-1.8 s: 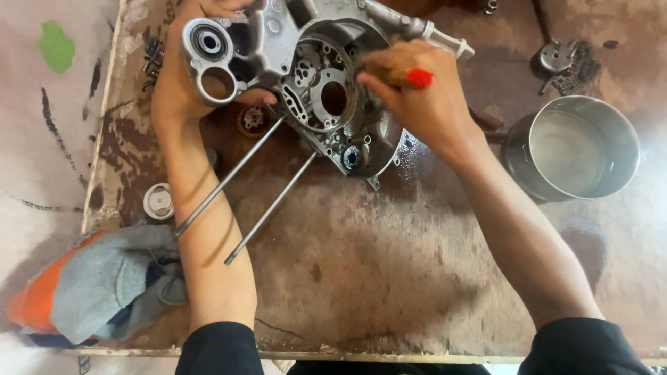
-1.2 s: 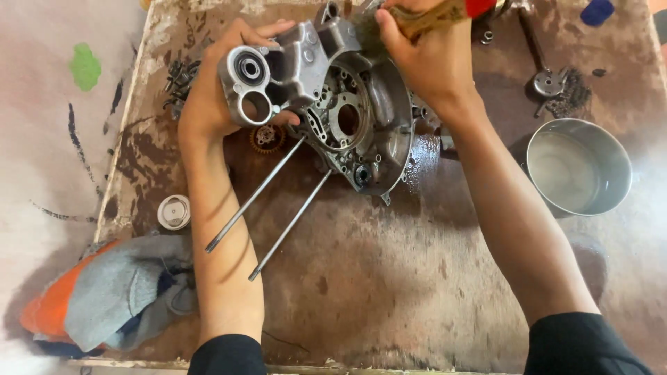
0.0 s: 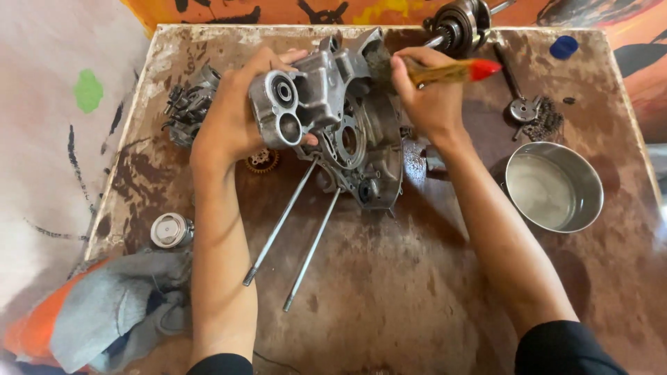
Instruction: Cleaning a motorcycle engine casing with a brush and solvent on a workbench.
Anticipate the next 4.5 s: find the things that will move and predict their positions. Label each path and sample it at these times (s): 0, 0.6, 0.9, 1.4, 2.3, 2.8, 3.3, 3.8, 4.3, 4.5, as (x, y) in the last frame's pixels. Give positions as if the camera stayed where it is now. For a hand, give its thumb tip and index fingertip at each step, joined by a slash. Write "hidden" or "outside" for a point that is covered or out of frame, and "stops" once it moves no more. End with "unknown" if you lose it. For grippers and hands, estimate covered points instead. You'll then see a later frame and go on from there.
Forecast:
silver engine casing with two long studs: (336, 117) (336, 106) (356, 116) (362, 112) (363, 112) (348, 115) (345, 118) (336, 121) (337, 118) (340, 122)
wooden brush with red tip: (432, 74) (404, 110) (473, 130) (599, 167) (648, 171) (562, 153) (411, 116) (417, 132) (397, 168) (403, 125)
left hand: (318, 141)/(288, 80) (316, 130)/(291, 52) (337, 136)/(307, 71) (332, 135)/(302, 79) (334, 136)/(304, 76) (330, 139)/(303, 76) (326, 131)/(302, 74) (321, 128)/(300, 74) (319, 136)/(305, 68) (319, 138)/(298, 82)
right hand: (398, 58)/(400, 53) (387, 103)/(394, 96) (429, 134)/(439, 125) (557, 171)/(577, 171) (592, 163)/(613, 161) (504, 150)/(513, 134) (386, 118)/(393, 106) (387, 140)/(390, 135) (370, 173)/(375, 164) (375, 127)/(380, 120)

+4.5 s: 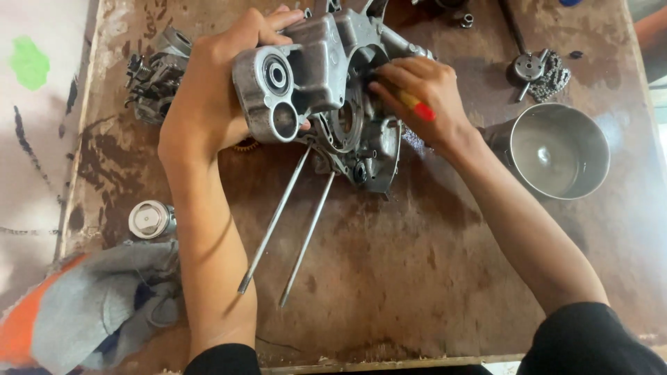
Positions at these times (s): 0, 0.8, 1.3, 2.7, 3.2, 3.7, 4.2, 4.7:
wooden brush with red tip: (398, 96) (402, 98) (423, 119) (416, 82) (391, 99) (396, 111) (404, 97) (394, 99)
left hand: (305, 117)/(275, 49) (302, 125)/(275, 56) (303, 126)/(272, 64) (309, 129)/(278, 56) (299, 102)/(277, 56) (306, 125)/(274, 48) (310, 130)/(276, 49) (305, 133)/(269, 50)
right hand: (367, 99)/(371, 90) (376, 94)/(382, 85) (394, 117)/(400, 110) (372, 72)/(379, 65) (365, 92)/(373, 87) (356, 95)/(360, 88) (364, 85)/(368, 79) (357, 104)/(366, 96)

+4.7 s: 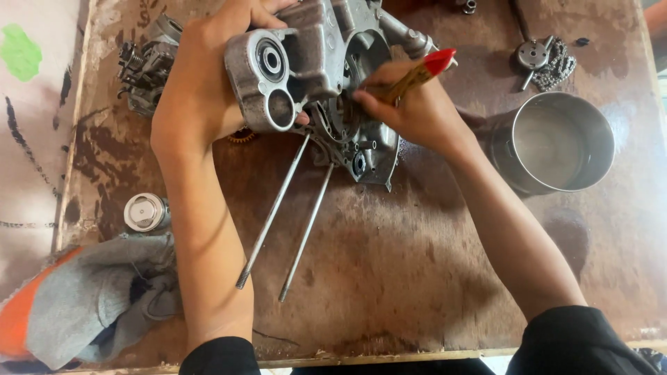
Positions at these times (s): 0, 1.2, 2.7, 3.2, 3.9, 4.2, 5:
wooden brush with red tip: (401, 85) (402, 83) (424, 89) (404, 108) (422, 89) (415, 105) (410, 110)
right hand: (363, 90)/(372, 83) (355, 78)/(354, 76) (365, 96)/(362, 77) (353, 92)/(355, 75) (367, 80)/(367, 72) (361, 103)/(365, 93) (366, 81)/(367, 78)

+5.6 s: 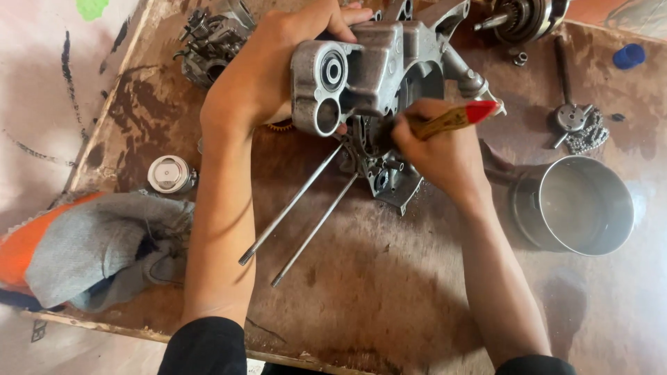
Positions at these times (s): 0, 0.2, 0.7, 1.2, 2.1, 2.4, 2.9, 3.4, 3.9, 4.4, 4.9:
wooden brush with red tip: (432, 125) (452, 133) (465, 130) (460, 161) (463, 172) (451, 161) (449, 158) (475, 125) (487, 123) (476, 122) (460, 118)
left hand: (350, 106)/(340, 37) (352, 105)/(344, 43) (354, 101)/(349, 44) (343, 104)/(345, 59) (311, 148)/(307, 122) (297, 155)/(291, 127) (285, 162)/(277, 133) (282, 160)/(273, 127) (344, 127)/(335, 66) (351, 122)/(340, 51) (357, 115)/(344, 31)
right hand: (404, 112)/(409, 113) (390, 123)/(392, 122) (432, 114)/(434, 118) (423, 159)/(426, 162) (427, 183)/(426, 160) (423, 166)/(428, 150) (422, 168)/(427, 155) (456, 128)/(453, 106) (463, 127)/(463, 109) (443, 130)/(444, 103) (436, 118)/(441, 96)

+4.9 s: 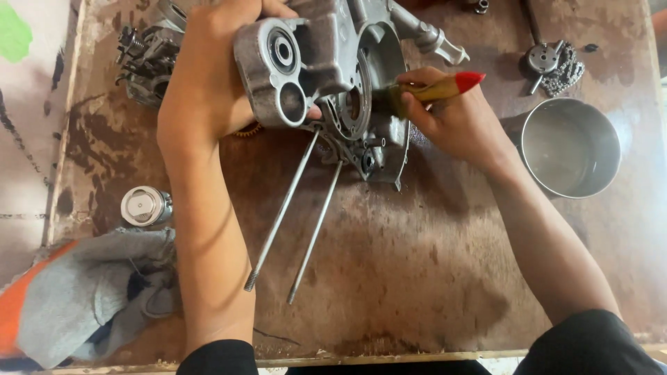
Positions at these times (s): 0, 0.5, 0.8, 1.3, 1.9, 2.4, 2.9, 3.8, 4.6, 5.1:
silver engine casing with two long studs: (336, 81) (334, 86) (337, 76) (341, 75) (341, 82) (347, 86) (344, 80) (351, 78) stops
wooden brush with red tip: (429, 93) (475, 53) (499, 13) outside (495, 44) (468, 62) (467, 67) (442, 73) (426, 93) (455, 74)
left hand: (320, 113)/(285, 27) (315, 120)/(284, 35) (308, 117)/(275, 26) (268, 8)/(280, 28) (317, 115)/(286, 36) (324, 112)/(291, 39) (318, 77)/(295, 33) (325, 79)/(304, 31) (337, 78)/(313, 25) (333, 85)/(302, 33)
right hand: (405, 97)/(405, 73) (433, 38)/(439, 0) outside outside (477, 31)/(483, 6) (455, 55)/(454, 32) (444, 68)/(444, 44) (432, 74)/(432, 54) (419, 92)/(411, 73) (436, 84)/(430, 65)

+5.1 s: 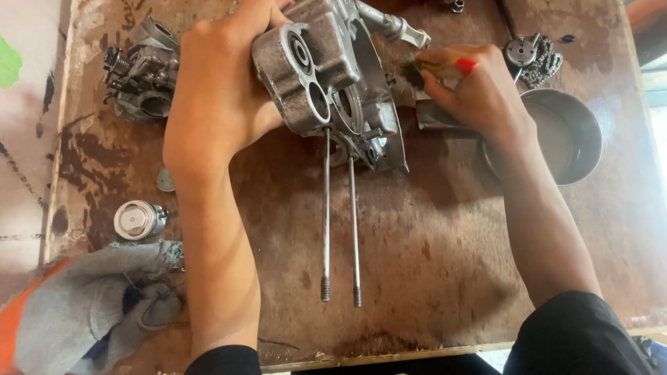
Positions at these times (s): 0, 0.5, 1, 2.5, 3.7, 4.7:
wooden brush with red tip: (440, 70) (439, 55) (408, 67) (428, 49) (402, 57) (401, 50)
right hand: (422, 82)/(414, 63) (420, 55)/(421, 40) (402, 71)/(401, 57) (408, 59)/(406, 42) (383, 68)/(382, 52) (375, 73)/(374, 58)

